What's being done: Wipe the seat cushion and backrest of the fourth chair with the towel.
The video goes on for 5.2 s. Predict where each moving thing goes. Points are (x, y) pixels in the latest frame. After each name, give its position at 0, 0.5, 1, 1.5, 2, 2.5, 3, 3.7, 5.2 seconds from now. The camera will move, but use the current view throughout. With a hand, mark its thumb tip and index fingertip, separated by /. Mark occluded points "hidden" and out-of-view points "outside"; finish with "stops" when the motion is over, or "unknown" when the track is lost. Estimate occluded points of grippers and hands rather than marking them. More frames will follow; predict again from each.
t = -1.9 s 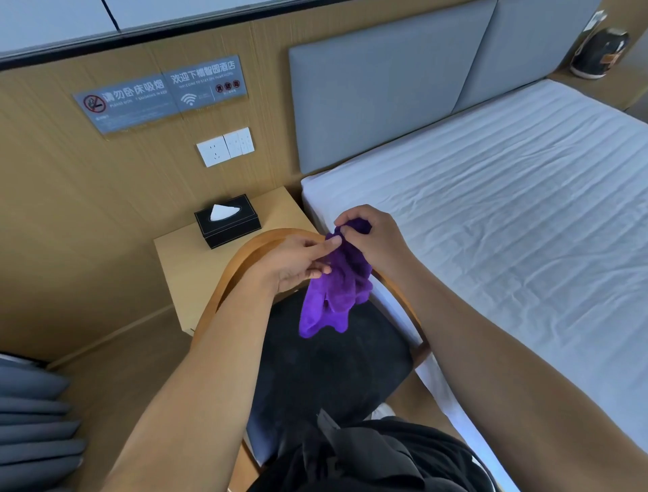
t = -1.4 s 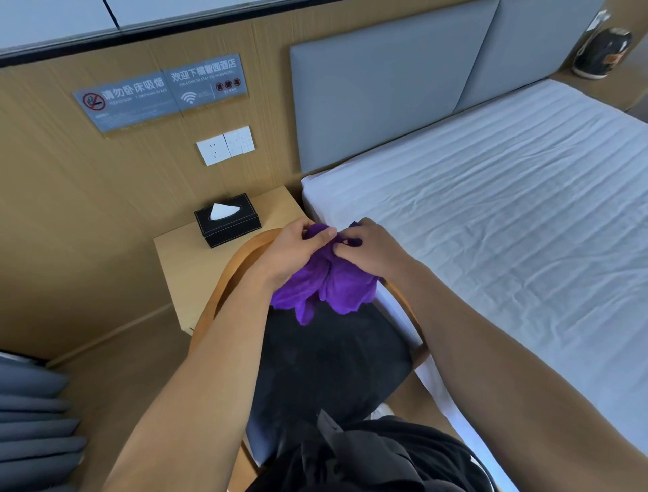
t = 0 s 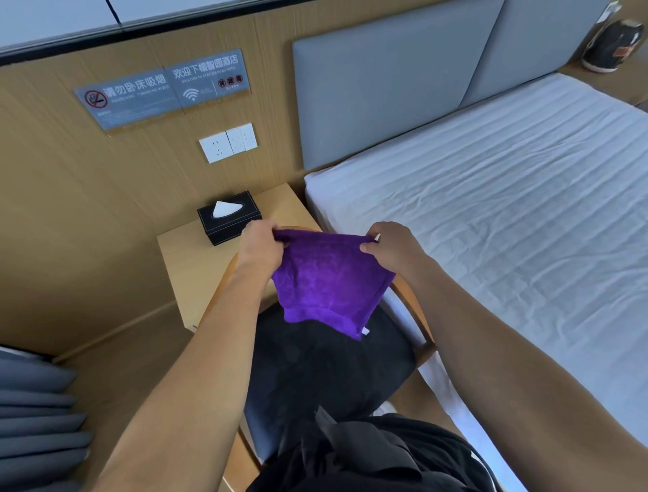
purple towel: (329, 278) (334, 276) (341, 254) (343, 292) (394, 305) (452, 289) (438, 321) (429, 312) (376, 261)
left hand: (278, 243)/(281, 233) (322, 232)/(323, 241) (313, 255)/(316, 230) (356, 270)/(347, 253) (395, 260)/(393, 251) (458, 290)/(437, 272) (427, 314)/(429, 307) (425, 315)/(415, 311) (356, 247)/(362, 244)
right hand: (362, 242)/(368, 238) (344, 230)/(352, 246) (349, 237)/(353, 234) (378, 244)/(403, 217) (383, 290)/(392, 269) (464, 261)/(459, 259) (444, 308)/(450, 316) (436, 315)/(438, 296) (367, 273)/(376, 246)

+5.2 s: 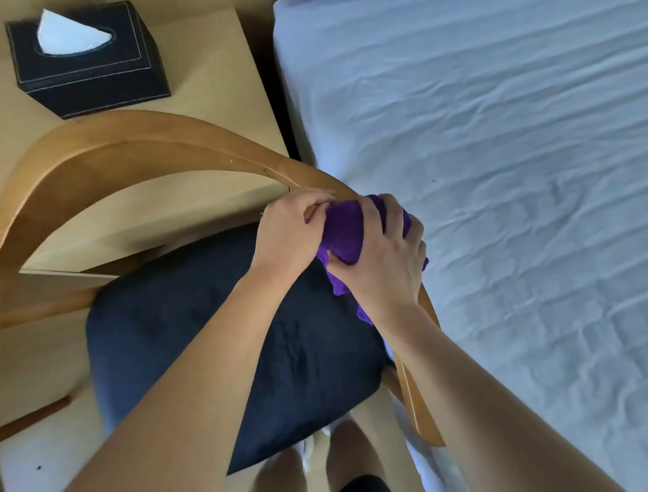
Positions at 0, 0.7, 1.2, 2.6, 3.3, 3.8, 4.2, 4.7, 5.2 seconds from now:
purple towel: (354, 239) (284, 182) (159, 141) (94, 148) (123, 149) (5, 241) (12, 213) (93, 162) outside
left hand: (318, 203)/(335, 197) (125, 160)/(104, 104) (91, 160)/(104, 107) (43, 201)/(24, 144) (44, 177)/(58, 139) outside outside (4, 225)/outside outside
right hand: (332, 257)/(366, 205) (276, 198)/(301, 142) (167, 181)/(161, 94) (124, 188)/(81, 102) (133, 183)/(103, 93) (44, 259)/outside (56, 220)/outside (109, 184)/(58, 100) (35, 213)/outside

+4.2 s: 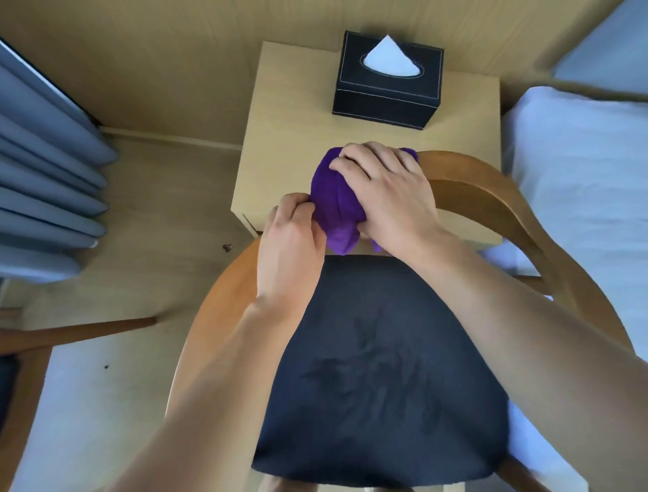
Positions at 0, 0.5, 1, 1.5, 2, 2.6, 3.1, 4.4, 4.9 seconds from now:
purple towel: (344, 197) (427, 185) (391, 173) (423, 175) (368, 186) (282, 246) (217, 331) outside outside
left hand: (307, 225)/(311, 213) (333, 203)/(334, 170) (360, 181)/(359, 164) (412, 211)/(416, 118) (366, 214)/(345, 150) (279, 271)/(239, 226) (252, 351)/(162, 324) outside outside
right hand: (368, 215)/(342, 163) (424, 206)/(440, 133) (376, 209)/(403, 113) (407, 214)/(427, 128) (371, 213)/(365, 141) (297, 274)/(261, 216) (246, 360)/(181, 296) outside outside

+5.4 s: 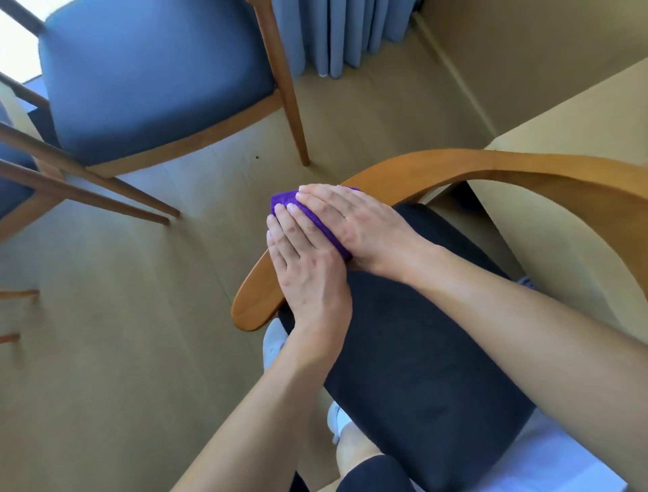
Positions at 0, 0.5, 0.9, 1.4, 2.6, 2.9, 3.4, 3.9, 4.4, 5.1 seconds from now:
purple towel: (316, 223) (399, 166) (508, 156) outside outside outside outside outside outside outside
left hand: (307, 243)/(284, 215) (386, 173)/(372, 141) (490, 164)/(499, 126) (643, 208)/outside outside outside outside outside outside outside
right hand: (334, 250)/(305, 194) (405, 182)/(397, 129) (510, 176)/(522, 130) outside outside (647, 455)/outside outside outside outside outside

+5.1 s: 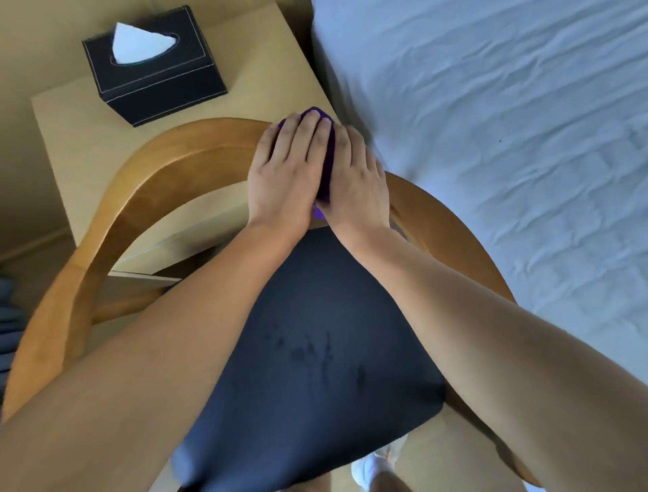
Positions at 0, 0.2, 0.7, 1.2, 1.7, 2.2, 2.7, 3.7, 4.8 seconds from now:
purple towel: (326, 162) (256, 145) (139, 171) (8, 272) hidden hidden hidden hidden hidden
left hand: (310, 157)/(314, 111) (239, 157)/(228, 94) (163, 207)/(103, 128) unknown
right hand: (317, 191)/(341, 126) (259, 171)/(263, 99) (168, 184)/(126, 113) (152, 246)/outside unknown

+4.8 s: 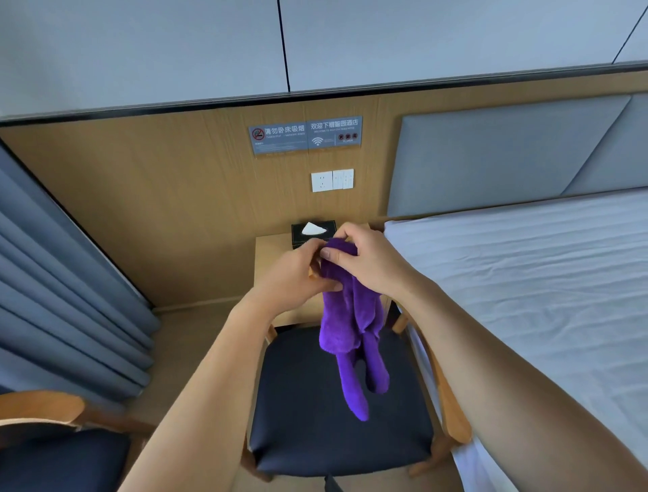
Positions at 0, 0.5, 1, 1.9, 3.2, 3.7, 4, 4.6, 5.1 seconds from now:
purple towel: (351, 314) (327, 278) (319, 287) (351, 302) (339, 288) (327, 298) (331, 291) (326, 315) (344, 336)
left hand: (340, 286)/(334, 255) (320, 216)/(327, 234) (305, 208)/(305, 231) (311, 270)/(327, 271) (285, 235)/(289, 232) (251, 225)/(257, 220) (263, 264)/(258, 230) (282, 265)/(275, 274) (326, 271)/(346, 281)
right hand: (323, 249)/(331, 246) (342, 321)/(348, 308) (334, 293)/(337, 293) (378, 262)/(388, 258) (379, 241)/(382, 236) (411, 228)/(406, 240) (427, 246)/(426, 215) (373, 265)/(383, 276) (332, 287)/(337, 273)

